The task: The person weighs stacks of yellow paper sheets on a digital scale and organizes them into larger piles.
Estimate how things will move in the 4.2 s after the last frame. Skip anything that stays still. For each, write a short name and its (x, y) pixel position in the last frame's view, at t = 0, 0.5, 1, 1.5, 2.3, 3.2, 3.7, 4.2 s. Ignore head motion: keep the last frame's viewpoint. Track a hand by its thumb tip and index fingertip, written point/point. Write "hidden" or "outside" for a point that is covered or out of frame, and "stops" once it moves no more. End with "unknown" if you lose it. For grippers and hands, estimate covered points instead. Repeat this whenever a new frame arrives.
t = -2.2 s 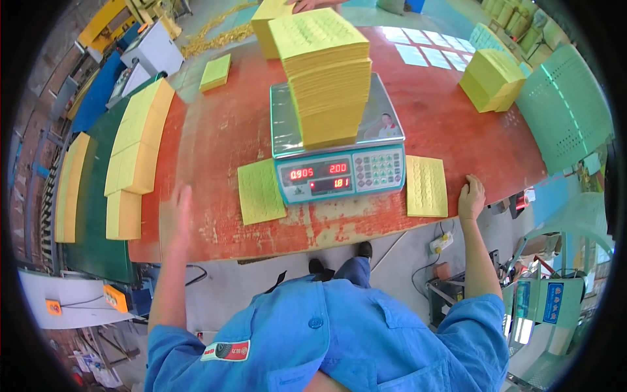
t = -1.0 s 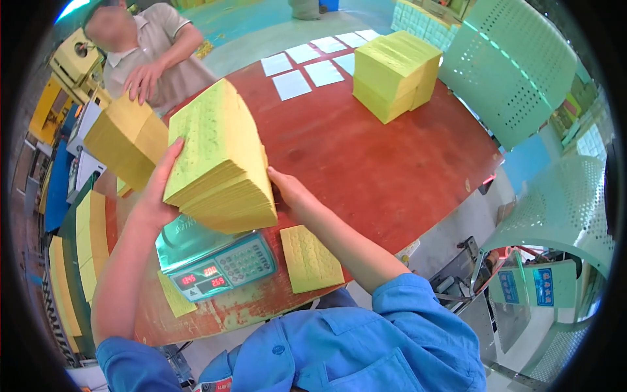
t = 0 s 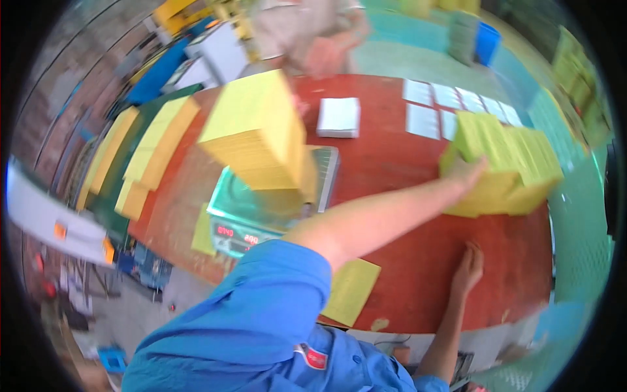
tall yellow paper stack: (257, 132) (257, 132) (257, 132) (257, 132) (286, 160) (406, 159) (433, 161) (437, 162)
left hand: (485, 163)/(477, 154) (242, 261)/(257, 262) (160, 215)/(173, 219) (174, 149)/(194, 147) (269, 127)/(285, 142) (399, 135)/(403, 147) (428, 141)/(423, 154) (339, 183)/(334, 147)
right hand: (471, 251)/(470, 244) (469, 247)/(468, 239) (356, 256)/(349, 244) (345, 182)/(341, 172) (359, 188)/(358, 185) (436, 184)/(426, 179) (432, 224)/(432, 217) (402, 269)/(398, 256)

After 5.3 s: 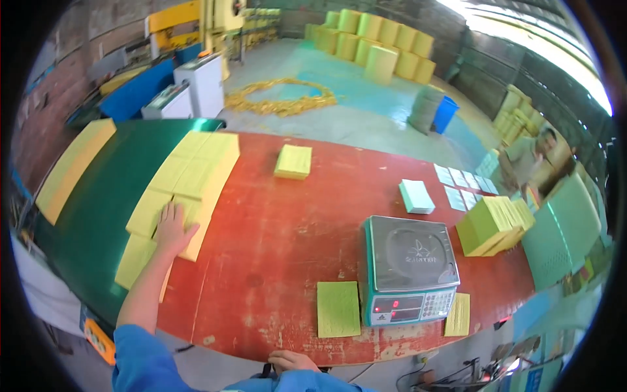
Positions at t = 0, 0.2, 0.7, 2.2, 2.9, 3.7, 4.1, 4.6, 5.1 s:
short yellow paper stack: (186, 227) (193, 235) (263, 325) (418, 266) stops
short yellow paper stack: (202, 183) (202, 183) (202, 183) (202, 183) (237, 221) (245, 347) (245, 359) (236, 358) (425, 213)
left hand: (195, 227)/(178, 205) (201, 235)/(183, 210) (278, 349)/(261, 311) (228, 224)/(226, 221) (242, 235)/(239, 205) (221, 365)/(231, 347) (251, 379)/(234, 362) (220, 381)/(228, 367) (444, 209)/(426, 204)
right hand: (275, 365)/(269, 358) (273, 367)/(270, 361) (274, 366)/(262, 363) (327, 340)/(322, 319) (260, 354)/(259, 338) (260, 347)/(257, 324) (263, 359)/(261, 336) (291, 353)/(291, 334) (465, 235)/(450, 227)

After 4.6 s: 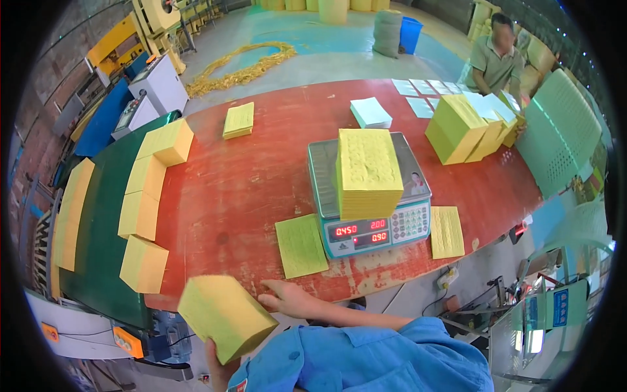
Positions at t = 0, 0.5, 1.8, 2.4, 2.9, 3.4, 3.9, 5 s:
short yellow paper stack: (225, 316) (359, 126) (370, 143) (359, 142) (359, 124) stops
left hand: (210, 339)/(219, 325) (314, 106)/(320, 110) (340, 121)/(338, 130) (319, 165)/(326, 158) (303, 149)/(311, 142) (220, 293)/(206, 293) (227, 295)/(219, 291) (235, 267)/(226, 270)
right hand: (261, 298)/(262, 280) (391, 132)/(376, 128) (389, 150)/(377, 146) (386, 157)/(374, 146) (383, 135)/(371, 128) (479, 230)/(481, 224) stops

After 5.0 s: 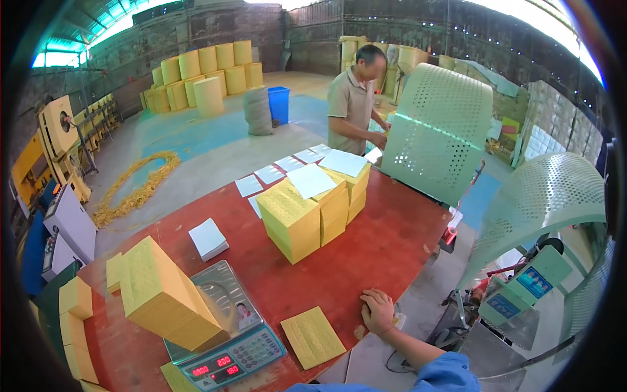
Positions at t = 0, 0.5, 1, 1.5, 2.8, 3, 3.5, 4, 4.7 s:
short yellow paper stack: (191, 323) (191, 323) (191, 323) (191, 323) (191, 323) (191, 323) (191, 323) (190, 321) (225, 317)
short yellow paper stack: (157, 286) (157, 286) (157, 286) (157, 286) (157, 286) (157, 286) (157, 286) (157, 284) (189, 288)
left hand: outside outside outside outside outside outside (131, 369)/(133, 354) (122, 270)/(136, 271) (157, 280)/(175, 283)
right hand: (366, 305)/(364, 297) (367, 305)/(365, 297) (366, 303)/(363, 296) (369, 303)/(366, 296) (375, 291)/(372, 284) (375, 293)/(371, 286) (372, 294)/(367, 286) (185, 265)/(182, 263) (257, 340)/(246, 342)

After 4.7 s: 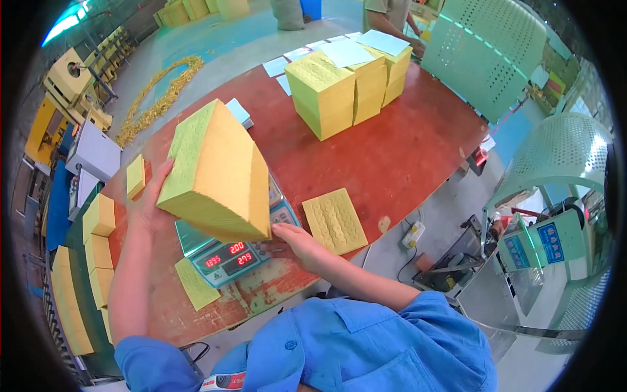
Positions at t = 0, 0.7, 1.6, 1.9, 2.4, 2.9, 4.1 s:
short yellow paper stack: (243, 201) (286, 133) hidden hidden hidden hidden hidden
short yellow paper stack: (203, 165) (255, 102) hidden hidden hidden hidden hidden
short yellow paper stack: (100, 216) (100, 216) (100, 216) (100, 216) (100, 216) (100, 216) (118, 216)
left hand: (168, 162)/(190, 165) (230, 103)/(247, 110) (216, 134)/(188, 126) (131, 270)/(106, 261) (131, 328)/(110, 317) (102, 251)/(91, 239) (119, 216)/(106, 205)
right hand: (274, 226)/(263, 229) (311, 139)/(298, 146) (313, 169)/(300, 163) (222, 322)/(207, 318) (199, 321)/(187, 316) (204, 331)/(195, 322) (202, 326)/(193, 320)

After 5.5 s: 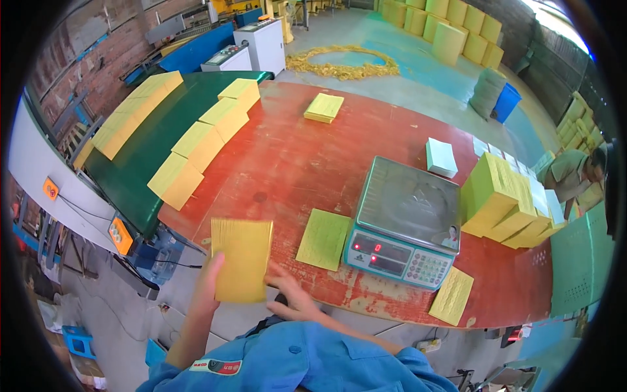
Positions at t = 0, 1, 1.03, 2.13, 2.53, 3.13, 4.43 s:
short yellow paper stack: (241, 260) (406, 197) (400, 196) (401, 204) stops
short yellow paper stack: (175, 180) (175, 180) (175, 180) (226, 216) (250, 238) (241, 251) (420, 157)
left hand: (221, 256)/(231, 244) (206, 170)/(207, 170) (190, 167)/(188, 166) (215, 212)/(226, 195) (233, 212)/(233, 181) (210, 262)/(232, 257) (399, 141)/(405, 150)
right hand: (268, 307)/(265, 276) (417, 227)/(422, 195) (415, 225)/(421, 192) (230, 223)/(227, 196) (257, 233)/(268, 213) (243, 255)/(263, 232) (452, 181)/(439, 175)

